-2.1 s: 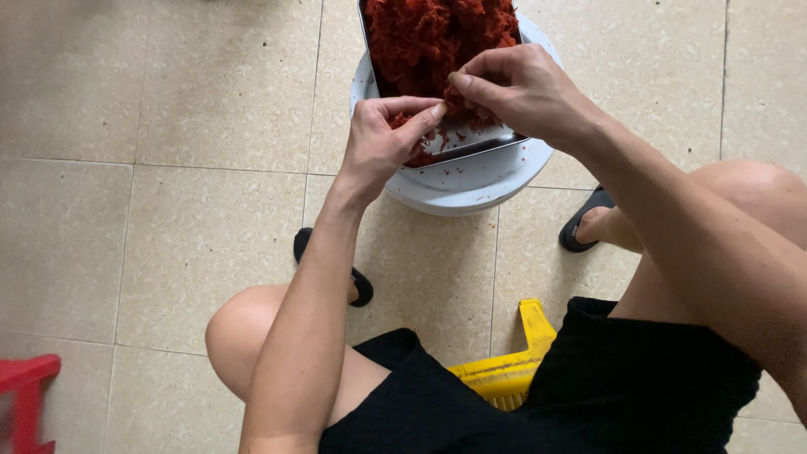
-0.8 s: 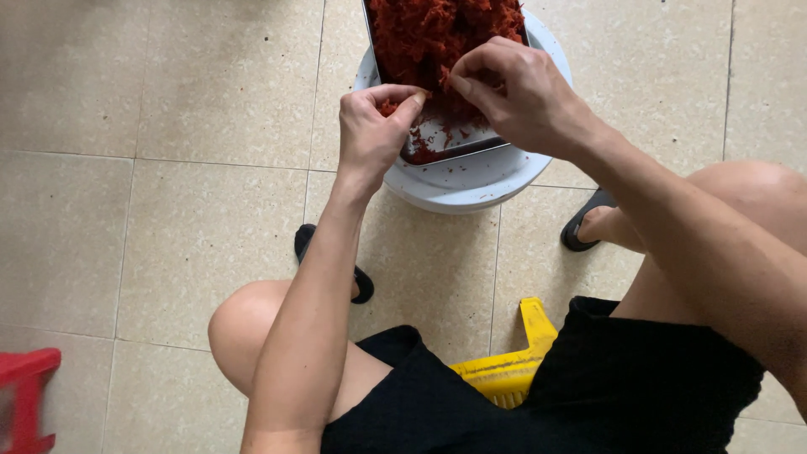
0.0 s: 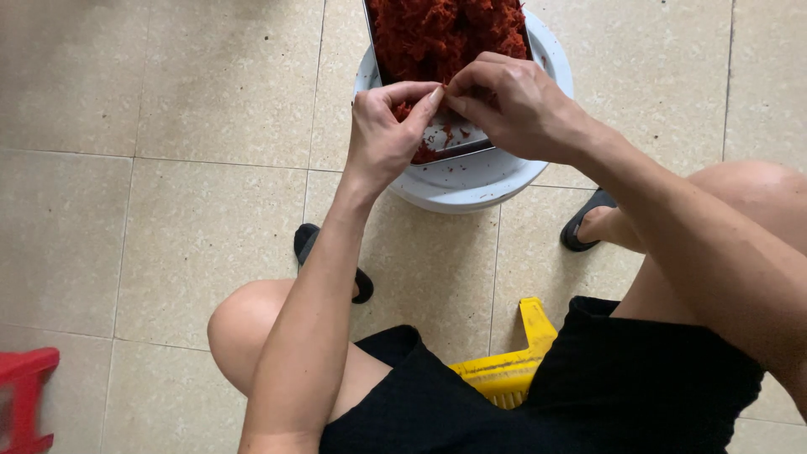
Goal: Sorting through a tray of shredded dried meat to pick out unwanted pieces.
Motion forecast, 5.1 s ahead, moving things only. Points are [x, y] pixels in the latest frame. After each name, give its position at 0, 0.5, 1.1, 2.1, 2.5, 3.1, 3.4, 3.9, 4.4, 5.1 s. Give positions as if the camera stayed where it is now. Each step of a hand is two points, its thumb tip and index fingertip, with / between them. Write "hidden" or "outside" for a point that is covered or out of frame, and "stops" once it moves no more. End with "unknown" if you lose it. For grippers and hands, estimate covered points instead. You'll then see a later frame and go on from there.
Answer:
left hand: [438, 96]/[443, 86] [436, 97]/[442, 83] [443, 100]/[444, 89] [436, 115]/[427, 114] [438, 112]/[432, 107] [412, 80]/[423, 103] [402, 74]/[418, 99] [392, 68]/[416, 95] [402, 72]/[421, 97] [440, 108]/[443, 91]
right hand: [458, 103]/[456, 96] [459, 98]/[458, 92] [460, 91]/[457, 85] [460, 119]/[452, 105] [469, 105]/[454, 95] [440, 148]/[431, 150] [422, 152]/[413, 151] [438, 146]/[435, 148] [441, 125]/[460, 137] [458, 86]/[456, 83]

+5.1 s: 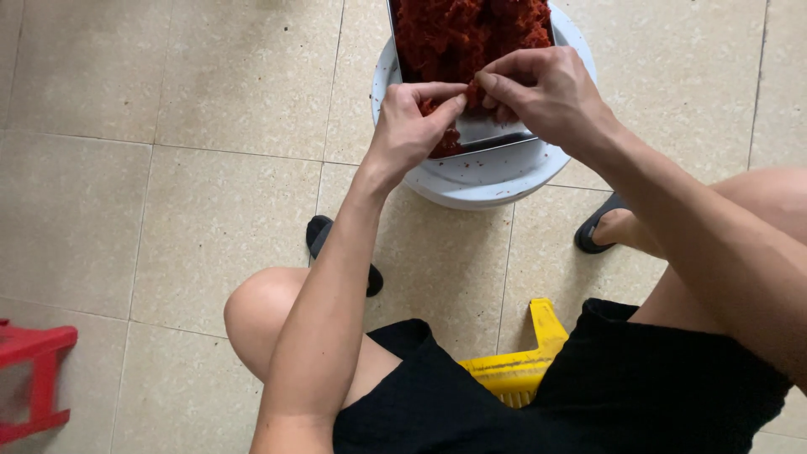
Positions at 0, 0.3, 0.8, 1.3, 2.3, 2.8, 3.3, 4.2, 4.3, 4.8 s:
handful of red shredded dried meat: [429, 107] [427, 106] [416, 102] [407, 96] [421, 99] [418, 99] [416, 97] [417, 99] [416, 99] [424, 105]
small piece of red dried meat: [474, 92] [476, 85] [458, 78] [444, 71] [469, 83] [469, 84] [467, 79] [464, 78] [463, 79] [465, 93]
left hand: [462, 104]/[466, 88] [467, 99]/[471, 93] [455, 87]/[458, 77] [443, 80]/[442, 69] [463, 82]/[467, 88] [461, 87]/[466, 87] [459, 84]/[461, 82] [459, 87]/[463, 84] [457, 87]/[463, 83] [462, 101]/[466, 95]

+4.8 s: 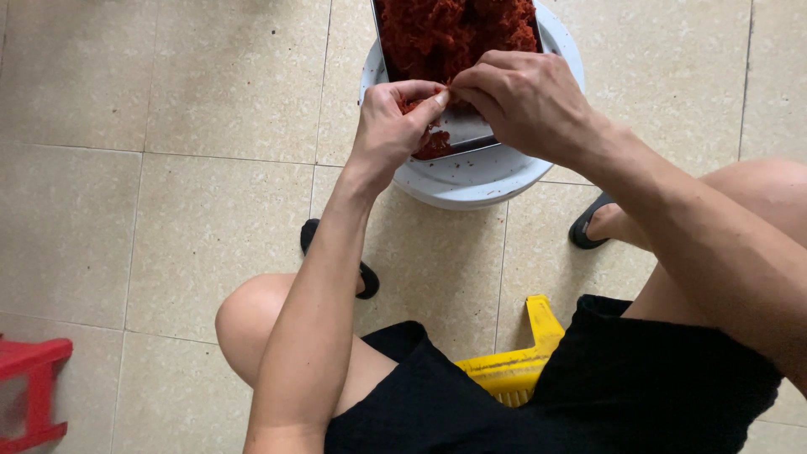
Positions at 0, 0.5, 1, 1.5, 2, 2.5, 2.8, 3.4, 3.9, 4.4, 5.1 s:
left hand: [446, 100]/[450, 94] [441, 98]/[445, 92] [444, 102]/[450, 96] [438, 105]/[438, 95] [438, 109]/[436, 104] [434, 95]/[437, 99] [432, 91]/[436, 98] [437, 91]/[440, 106] [438, 85]/[440, 114] [446, 106]/[444, 95] [435, 83]/[440, 88]
right hand: [463, 85]/[457, 87] [481, 67]/[476, 65] [468, 84]/[459, 81] [473, 84]/[461, 80] [471, 99]/[458, 91] [463, 108]/[450, 100] [456, 105]/[448, 98] [456, 106]/[445, 100] [459, 91]/[456, 90] [468, 74]/[469, 73] [463, 95]/[462, 84]

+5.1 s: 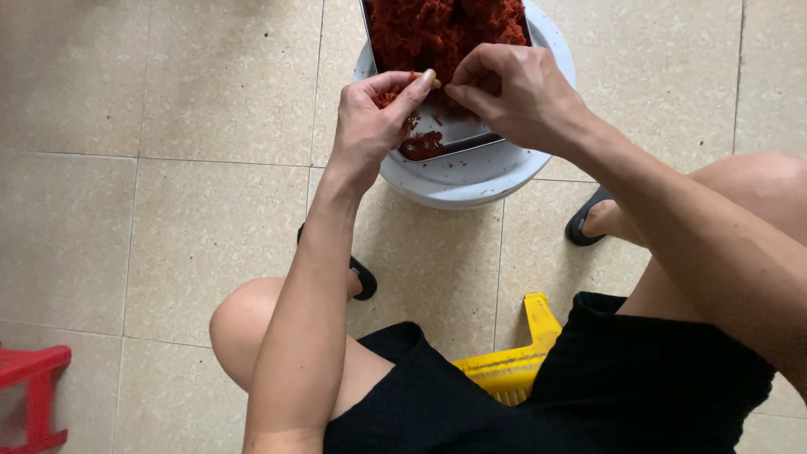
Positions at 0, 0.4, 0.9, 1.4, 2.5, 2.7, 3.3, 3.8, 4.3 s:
handful of red shredded dried meat: [387, 100] [398, 104] [402, 106] [402, 111] [393, 107] [389, 105] [393, 104] [391, 103] [392, 97]
left hand: [428, 82]/[433, 87] [439, 102]/[438, 99] [443, 107]/[440, 101] [436, 100]/[441, 94] [428, 93]/[435, 84] [427, 90]/[434, 85] [434, 91]/[435, 91] [432, 95]/[431, 90] [434, 86]/[433, 75]
right hand: [457, 93]/[456, 82] [446, 88]/[440, 78] [449, 94]/[443, 89] [454, 86]/[448, 80] [457, 89]/[447, 79] [457, 92]/[445, 80] [452, 83]/[448, 84] [462, 73]/[458, 64] [452, 79]/[448, 75]

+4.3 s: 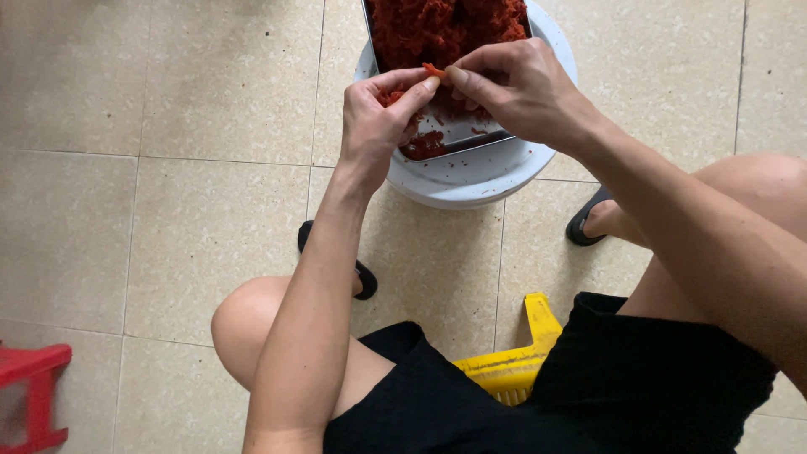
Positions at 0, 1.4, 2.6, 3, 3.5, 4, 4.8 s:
small piece of red dried meat: [435, 72] [434, 81] [432, 83] [422, 83] [425, 88] [429, 86] [436, 88]
left hand: [433, 87]/[433, 76] [437, 97]/[437, 85] [434, 96]/[431, 89] [423, 94]/[418, 87] [426, 97]/[424, 91] [432, 98]/[430, 92] [434, 102]/[440, 99]

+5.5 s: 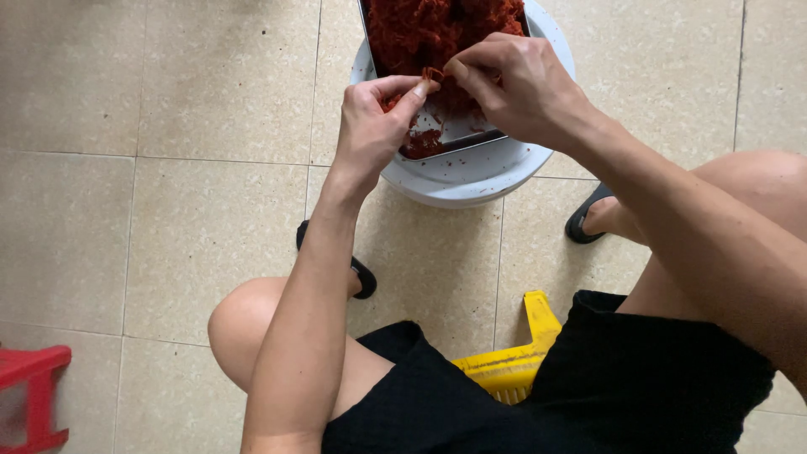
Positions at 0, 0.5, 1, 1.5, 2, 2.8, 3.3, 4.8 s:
right hand: [458, 72]/[453, 67] [450, 67]/[447, 64] [453, 61]/[458, 57] [440, 76]/[451, 73] [448, 82]/[440, 64] [456, 63]/[462, 56] [449, 77]/[444, 69] [454, 79]/[452, 80]

